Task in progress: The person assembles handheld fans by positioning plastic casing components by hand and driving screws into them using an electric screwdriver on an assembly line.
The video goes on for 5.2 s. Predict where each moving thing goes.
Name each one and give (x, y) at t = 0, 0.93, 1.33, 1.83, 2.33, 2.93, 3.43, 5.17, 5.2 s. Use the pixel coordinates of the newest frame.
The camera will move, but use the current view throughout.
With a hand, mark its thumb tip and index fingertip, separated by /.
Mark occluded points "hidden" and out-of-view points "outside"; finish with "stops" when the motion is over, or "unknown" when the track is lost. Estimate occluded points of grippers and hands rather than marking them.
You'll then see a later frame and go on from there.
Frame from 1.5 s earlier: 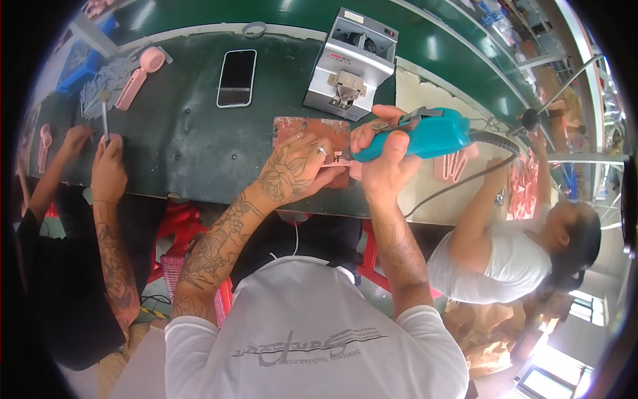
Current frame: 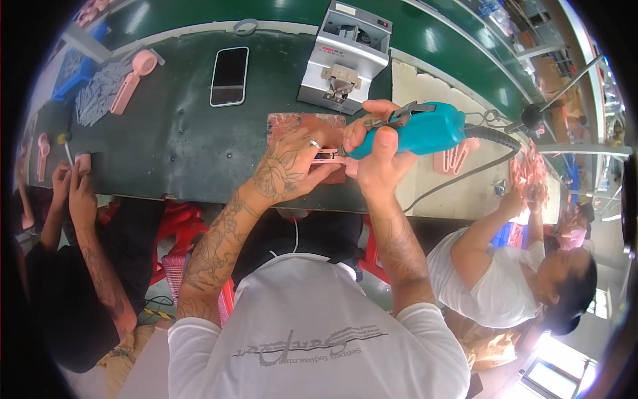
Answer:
teal electric screwdriver: (414, 133) (386, 51) (405, 85) (397, 93) (401, 83) (397, 66) (408, 110) (434, 119) (439, 125)
pink handheld fan: (332, 157) (334, 141) (335, 140) (333, 139) (331, 139) (331, 142) (332, 144) (118, 135) (118, 135)
left hand: (337, 163)/(325, 150) (339, 155)/(329, 129) (340, 154)/(329, 127) (339, 156)/(324, 131) (337, 155)/(328, 127) (328, 150)/(328, 131) (328, 151)/(325, 134) (339, 150)/(336, 137) (345, 150)/(341, 139)
right hand: (382, 134)/(368, 104) (356, 43)/(351, 48) (372, 79)/(365, 78) (366, 88)/(362, 92) (363, 76)/(357, 82) (363, 55)/(355, 59) (373, 104)/(366, 101) (417, 107)/(392, 98) (427, 114)/(400, 102)

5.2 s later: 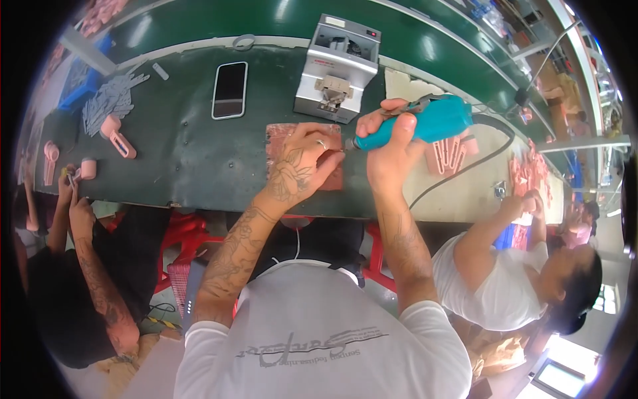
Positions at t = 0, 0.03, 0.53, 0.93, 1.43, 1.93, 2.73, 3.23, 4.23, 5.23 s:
teal electric screwdriver: (423, 123) (428, 128) (468, 168) (469, 172) (453, 199) (446, 216) (398, 59) (373, 60) (385, 94) (401, 82)
pink handheld fan: (439, 153) (439, 153) (439, 153) (439, 153) (439, 153) (419, 126) (339, 158) (334, 146) (335, 146) (340, 145)
left hand: (336, 158)/(332, 146) (341, 158)/(337, 148) (371, 177)/(370, 171) (379, 182)/(377, 174) (419, 79)/(413, 71) (426, 140)/(408, 132) (335, 168)/(335, 146) (336, 158)/(334, 132) (333, 153)/(329, 134) (331, 155)/(336, 133)
right hand: (405, 111)/(383, 105) (415, 118)/(390, 109) (466, 165)/(437, 143) (463, 169)/(437, 146) (436, 198)/(423, 181) (417, 213)/(421, 197) (373, 50)/(360, 53) (345, 58)/(341, 64) (355, 91)/(354, 102) (370, 73)/(361, 78)

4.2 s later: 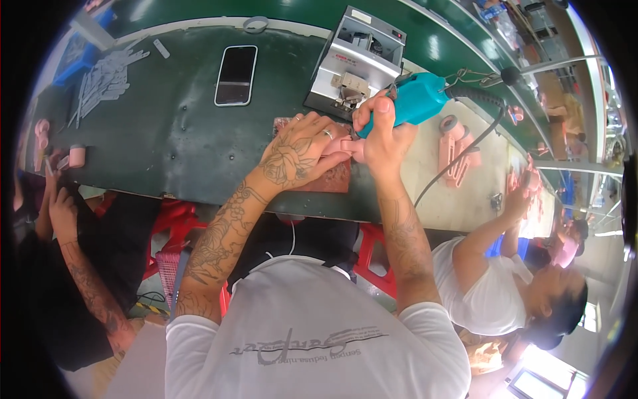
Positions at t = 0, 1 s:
teal electric screwdriver: (407, 103) (428, 95)
right hand: (378, 95)/(372, 105) (399, 82)/(385, 83)

